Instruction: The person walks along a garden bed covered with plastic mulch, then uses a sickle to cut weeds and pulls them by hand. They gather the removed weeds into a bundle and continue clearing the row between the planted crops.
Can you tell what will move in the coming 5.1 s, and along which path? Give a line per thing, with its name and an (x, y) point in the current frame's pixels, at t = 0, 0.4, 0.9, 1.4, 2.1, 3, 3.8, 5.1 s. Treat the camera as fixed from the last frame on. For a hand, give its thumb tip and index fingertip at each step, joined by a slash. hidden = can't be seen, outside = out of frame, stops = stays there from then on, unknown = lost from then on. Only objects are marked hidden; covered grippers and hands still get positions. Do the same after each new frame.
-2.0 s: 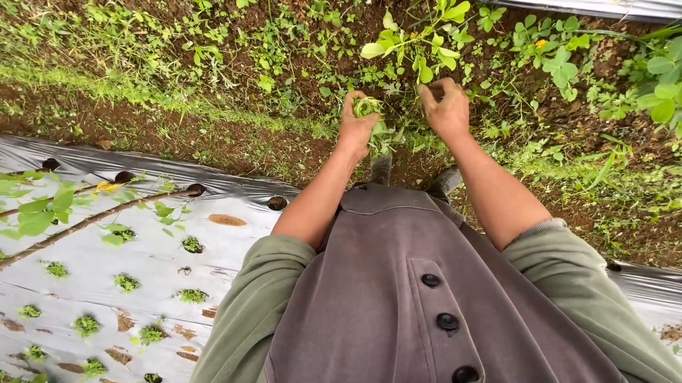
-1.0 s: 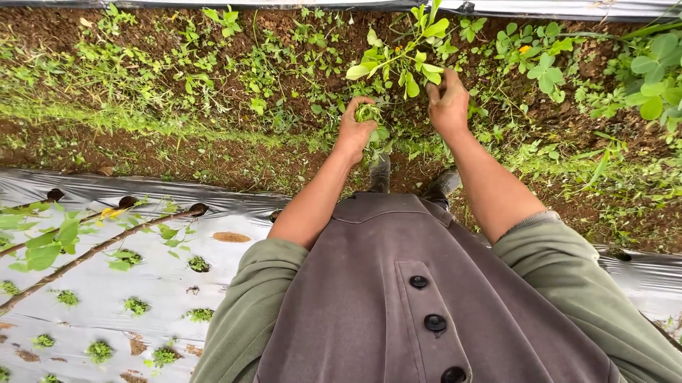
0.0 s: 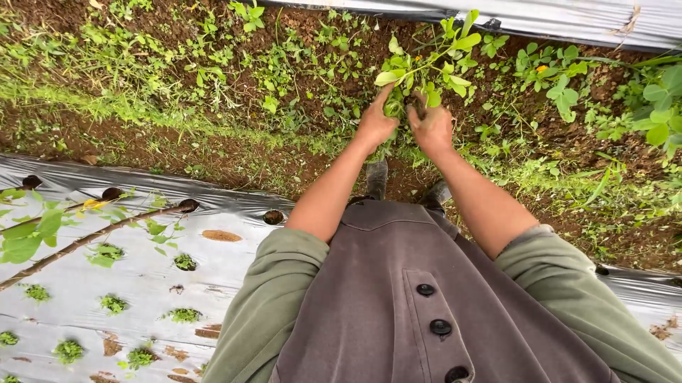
bundle of green weeds: (393, 107) (385, 112) (424, 126) (425, 125) (437, 133) (486, 131) (498, 141) (522, 130)
left hand: (394, 122)/(394, 86) (387, 126)/(394, 98) (424, 141)/(438, 112) (428, 140)/(439, 110) (440, 148)/(452, 120) (512, 135)/(496, 122) (508, 151)/(497, 127) (534, 141)/(527, 116)
right hand: (411, 118)/(415, 106) (401, 111)/(401, 111) (481, 72)/(495, 64) (485, 61)/(481, 68) (462, 95)/(462, 95) (492, 145)/(491, 138) (572, 116)/(578, 105) (563, 69)/(565, 63)

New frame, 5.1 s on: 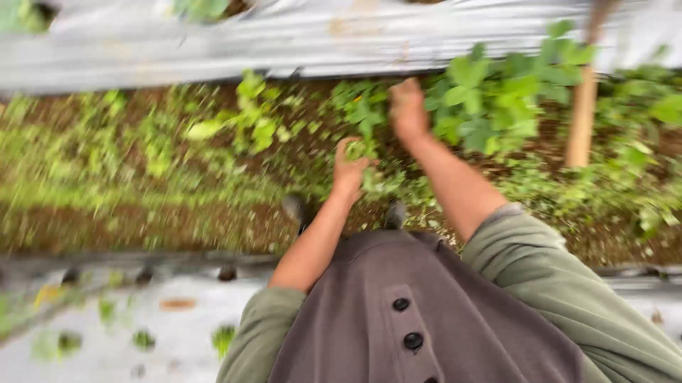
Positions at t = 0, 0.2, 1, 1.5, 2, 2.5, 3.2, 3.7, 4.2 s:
bundle of green weeds: (359, 152) (358, 151) (360, 148) (365, 149) (363, 146) (359, 150) (371, 147) (377, 154) (377, 153)
left hand: (371, 159)/(361, 140) (369, 152)/(355, 134) (362, 153)/(357, 138) (372, 155)/(367, 130) (369, 156)/(360, 129) (370, 157)/(362, 126) (378, 160)/(372, 131) (383, 141)/(388, 130) (384, 141)/(389, 141)
right hand: (395, 96)/(393, 91) (399, 97)/(399, 91) (379, 125)/(384, 118) (366, 129)/(369, 130) (373, 132)/(371, 131) (365, 128)/(363, 126) (384, 142)/(380, 134) (391, 163)/(386, 143) (385, 163)/(378, 154)

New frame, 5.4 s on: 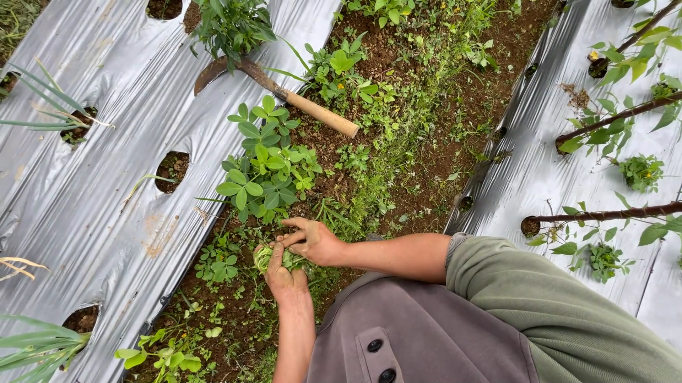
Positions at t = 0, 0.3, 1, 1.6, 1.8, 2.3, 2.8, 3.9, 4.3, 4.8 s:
bundle of green weeds: (275, 259) (281, 257) (277, 258) (291, 254) (292, 251) (298, 246) (306, 244) (313, 234) (314, 233) (308, 244)
left hand: (278, 246)/(275, 240) (282, 249)/(280, 244) (278, 247)/(280, 240) (278, 256)/(268, 250) (286, 252)/(281, 248) (307, 247)/(293, 249) (322, 254)/(298, 230) (321, 263)/(289, 230) (308, 253)/(292, 225) (301, 246)/(286, 219)
right hand: (291, 251)/(280, 223) (297, 249)/(286, 245) (288, 275)/(277, 233) (333, 255)/(306, 226) (297, 275)/(295, 245) (290, 263)/(299, 252) (298, 267)/(299, 246) (302, 257)/(297, 243) (300, 250)/(299, 245) (307, 263)/(305, 260)

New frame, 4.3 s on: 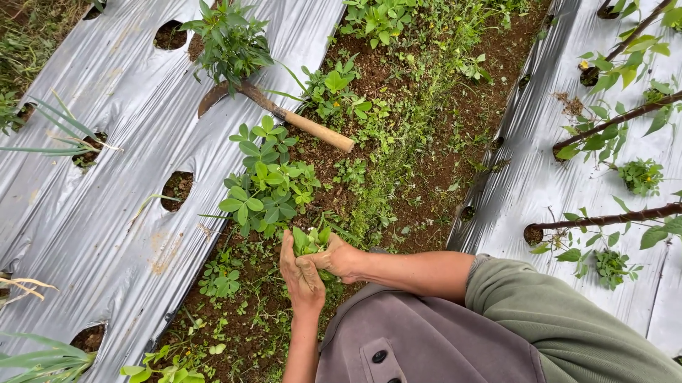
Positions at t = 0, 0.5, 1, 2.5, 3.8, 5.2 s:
bundle of green weeds: (310, 245) (305, 257) (312, 261) (305, 241) (303, 251) (272, 280)
left hand: (305, 265)/(289, 238) (298, 258)/(284, 233) (316, 248)/(319, 234) (269, 260)/(251, 237) (299, 242)/(291, 230) (285, 271)/(280, 275)
right hand: (297, 262)/(296, 258) (305, 275)/(303, 273) (323, 277)/(326, 277) (285, 249)/(290, 247) (282, 239)/(276, 204) (264, 231)/(249, 223)

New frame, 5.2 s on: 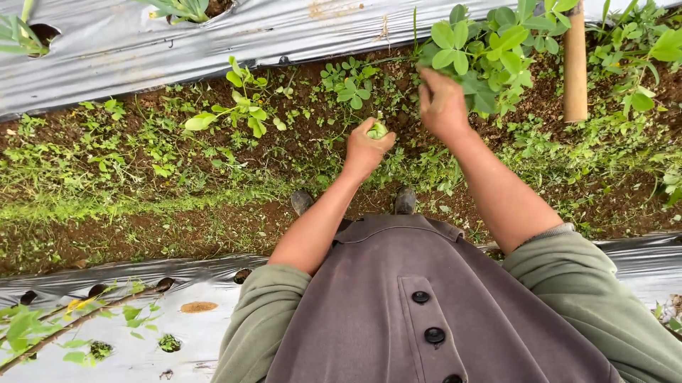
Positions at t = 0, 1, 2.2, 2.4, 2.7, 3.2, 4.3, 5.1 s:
bundle of green weeds: (376, 131) (387, 113) (400, 104) (389, 94) (392, 98) (380, 101) (384, 111) (401, 113)
left hand: (393, 137)/(386, 136) (401, 116)/(383, 103) (411, 113)/(404, 82) (409, 93)/(404, 79) (410, 97)/(403, 88) (407, 108)/(395, 101) (399, 117)/(373, 105) (396, 111)/(400, 107)
right hand: (423, 89)/(420, 67) (425, 45)/(428, 58) (417, 61)/(425, 77) (417, 72)/(418, 87) (409, 77)/(394, 86) (397, 106)/(389, 93) (437, 69)/(433, 58) (415, 118)/(410, 113)

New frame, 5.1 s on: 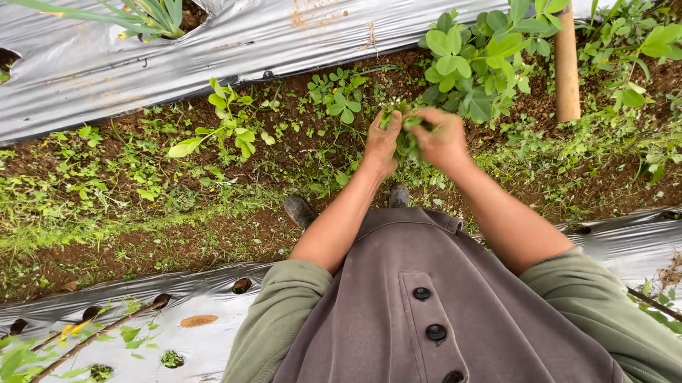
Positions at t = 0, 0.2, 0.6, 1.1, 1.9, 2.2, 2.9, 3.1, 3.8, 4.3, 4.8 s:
bundle of green weeds: (396, 120) (387, 124) (374, 133) (376, 127) (385, 114) (378, 110) (415, 37) (411, 29) (367, 81) (440, 117) (444, 19)
left hand: (391, 117)/(393, 112) (393, 128)/(390, 123) (392, 127)/(376, 121) (396, 140)/(385, 122) (426, 119)/(443, 100) (418, 111)/(413, 114) (424, 73)/(427, 71) (422, 66)/(435, 57) (411, 102)/(411, 97) (463, 158)/(465, 151) (479, 61)/(481, 63)
right hand: (412, 128)/(407, 123) (403, 136)/(399, 129) (395, 155)/(389, 120) (452, 78)/(448, 47) (469, 80)/(472, 62) (470, 77)/(472, 62) (470, 75)/(474, 57) (468, 80)/(471, 54) (472, 77)/(470, 53) (508, 63)/(495, 52) (537, 134)/(531, 123)

